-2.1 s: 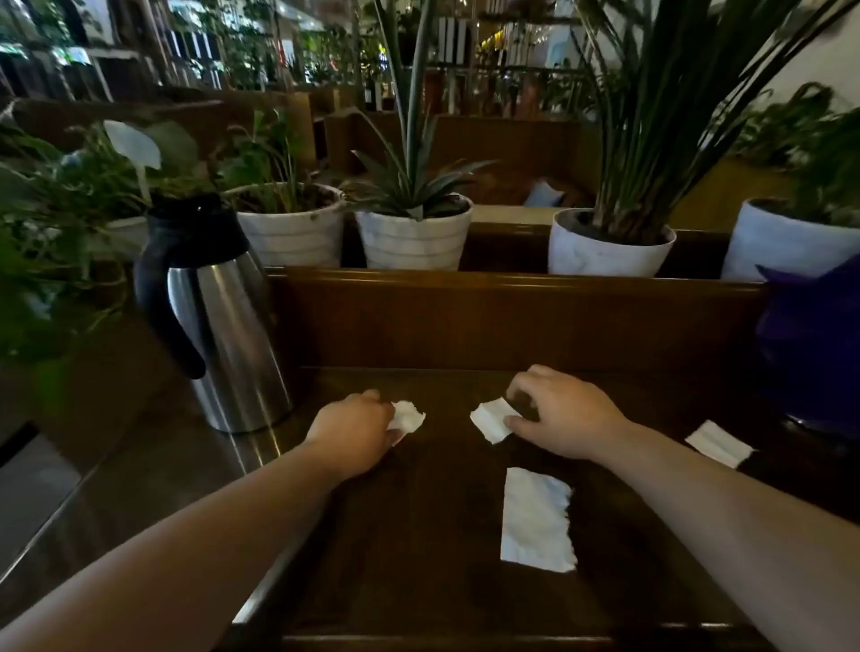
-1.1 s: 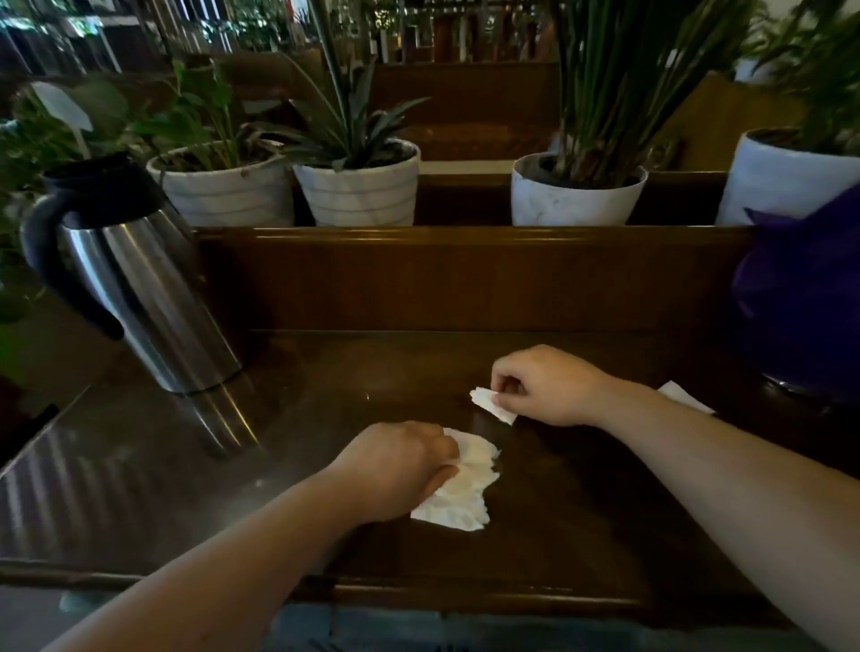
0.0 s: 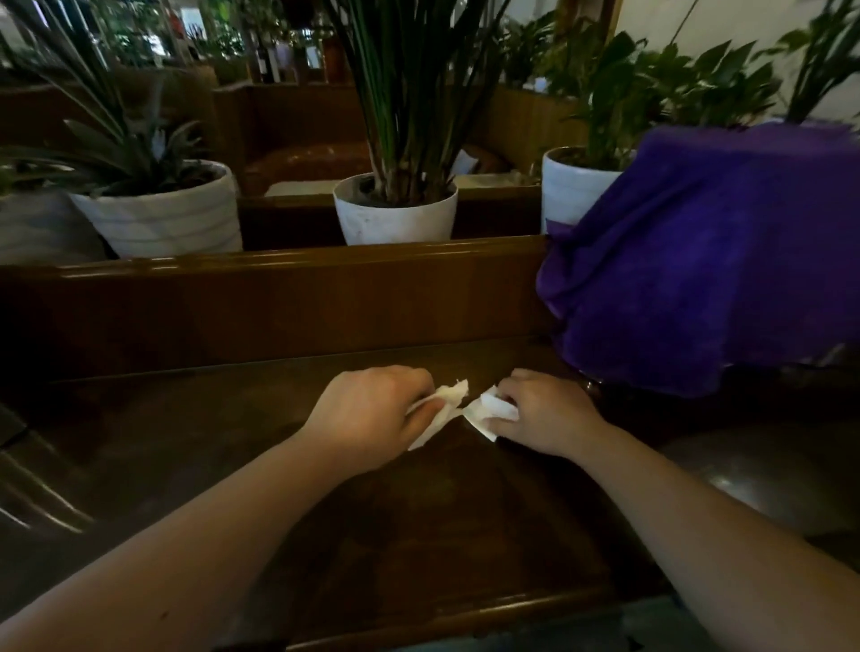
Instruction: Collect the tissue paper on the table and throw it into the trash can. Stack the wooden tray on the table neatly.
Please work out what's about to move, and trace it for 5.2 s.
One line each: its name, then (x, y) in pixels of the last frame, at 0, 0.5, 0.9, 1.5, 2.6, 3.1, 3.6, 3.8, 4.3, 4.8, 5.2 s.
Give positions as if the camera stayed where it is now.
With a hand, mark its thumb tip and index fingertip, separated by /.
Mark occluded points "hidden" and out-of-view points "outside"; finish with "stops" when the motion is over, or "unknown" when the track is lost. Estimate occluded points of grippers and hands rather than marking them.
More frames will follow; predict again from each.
small folded white tissue: (489, 410) (543, 439) outside outside hidden hidden hidden hidden hidden hidden hidden
large torn white tissue: (439, 411) (482, 468) outside outside outside outside hidden hidden hidden hidden hidden
left hand: (445, 397)/(440, 392) (486, 456)/(476, 450) outside outside outside outside outside outside unknown
right hand: (483, 417)/(489, 399) (543, 438)/(550, 438) outside outside outside outside outside outside unknown

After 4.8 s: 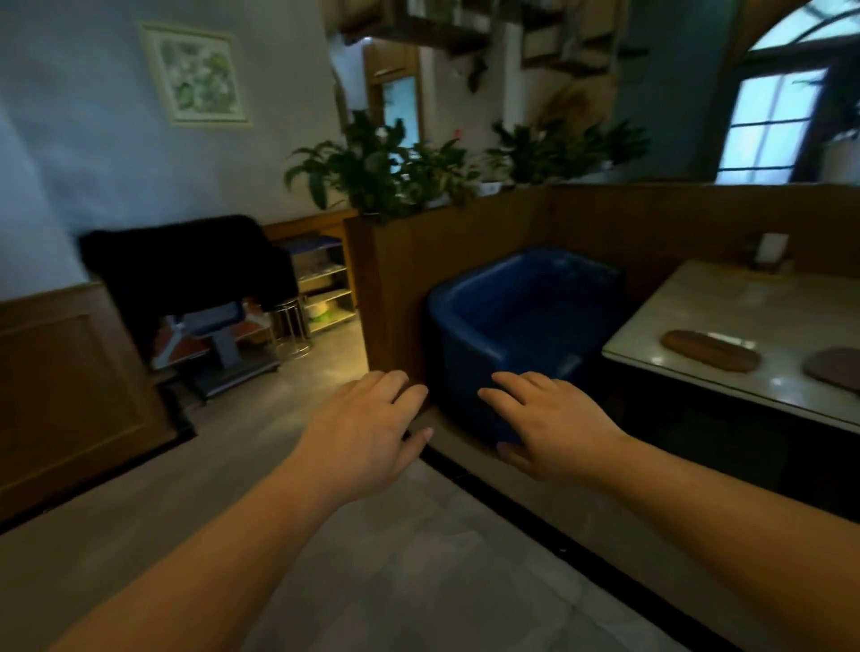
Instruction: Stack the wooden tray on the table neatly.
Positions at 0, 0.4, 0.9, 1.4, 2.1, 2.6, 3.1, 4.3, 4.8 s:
light brown wooden tray: (836, 368) (836, 368) (836, 368) (836, 368) (836, 368) (836, 368) outside (804, 347) (739, 334)
left hand: (435, 428)/(429, 384) (653, 382)/(642, 343) (696, 321)/(690, 306) (736, 305)/(735, 296) (805, 316)/(802, 310) (819, 325)/(814, 322) (818, 348)/(809, 351) (763, 320)/(761, 320) (715, 305)/(714, 307)
right hand: (491, 443)/(476, 380) (704, 398)/(694, 348) (753, 360)/(759, 328) (793, 341)/(802, 318) outside outside outside outside (791, 334)/(798, 344)

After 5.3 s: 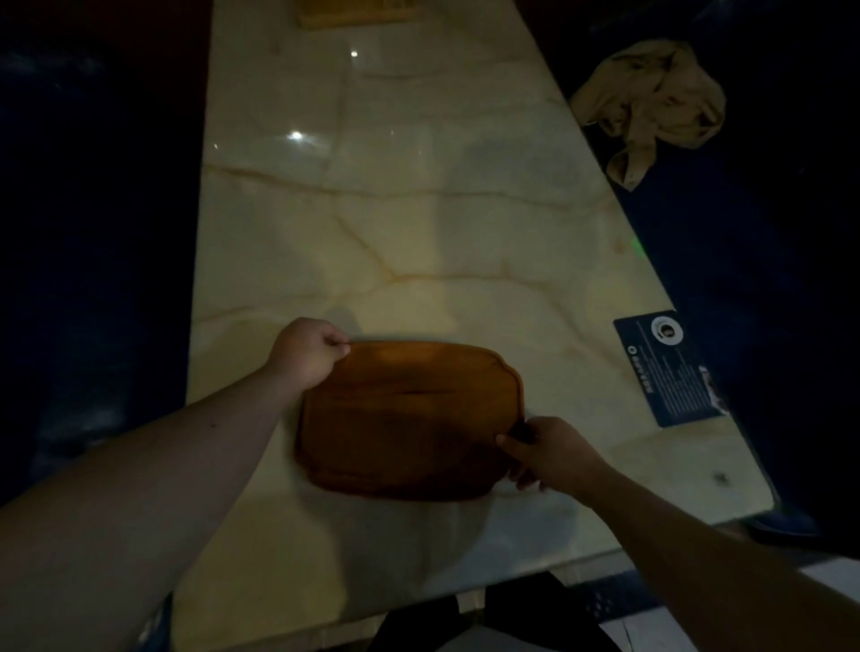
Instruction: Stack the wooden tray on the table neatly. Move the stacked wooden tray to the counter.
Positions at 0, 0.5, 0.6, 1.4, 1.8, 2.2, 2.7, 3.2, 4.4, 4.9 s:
light brown wooden tray: (410, 417) (404, 424) (403, 426) (409, 427) (421, 402) (412, 351) outside hidden hidden hidden
left hand: (348, 347)/(346, 343) (345, 358)/(345, 352) (340, 360)/(342, 354) (317, 418)/(304, 414) (307, 406)/(314, 397) (277, 418)/(292, 396) unknown
right hand: (496, 436)/(511, 458) (487, 453)/(512, 469) (488, 454)/(511, 466) (483, 436)/(508, 419) (515, 386)/(524, 371) (522, 275)/(507, 281) (262, 544)/(217, 508) unknown

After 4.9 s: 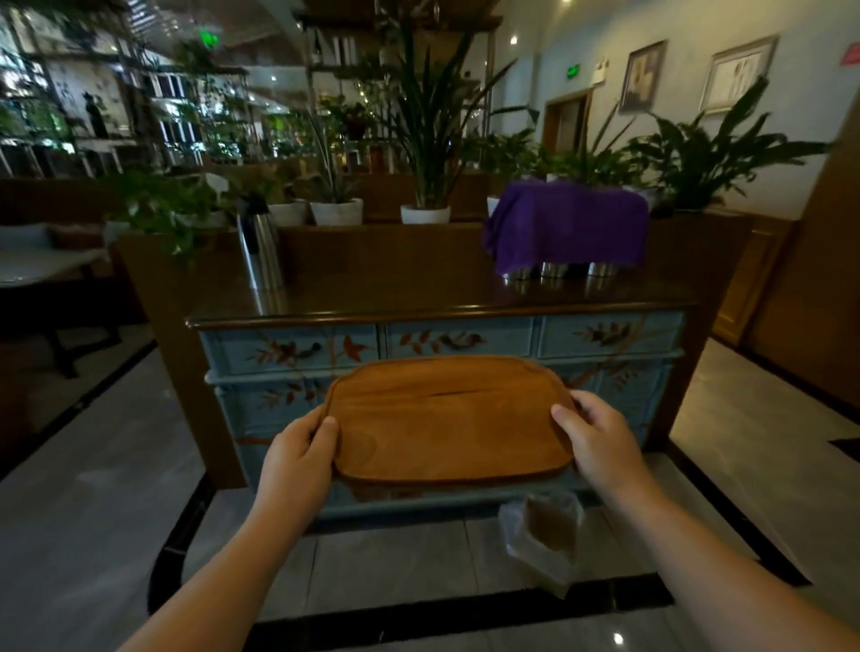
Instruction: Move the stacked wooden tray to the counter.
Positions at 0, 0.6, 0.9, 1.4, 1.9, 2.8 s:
light brown wooden tray: (449, 419) (398, 314) (395, 295) (389, 275) (384, 269) (395, 277)
left hand: (333, 412)/(351, 408) (321, 305)/(332, 310) (334, 292)/(343, 292) (342, 269)/(347, 271) (344, 263)/(346, 260) (357, 273)/(354, 278)
right hand: (554, 397)/(542, 402) (461, 303)/(455, 307) (447, 284)/(442, 283) (429, 267)/(426, 269) (423, 264)/(420, 269) (429, 268)/(431, 276)

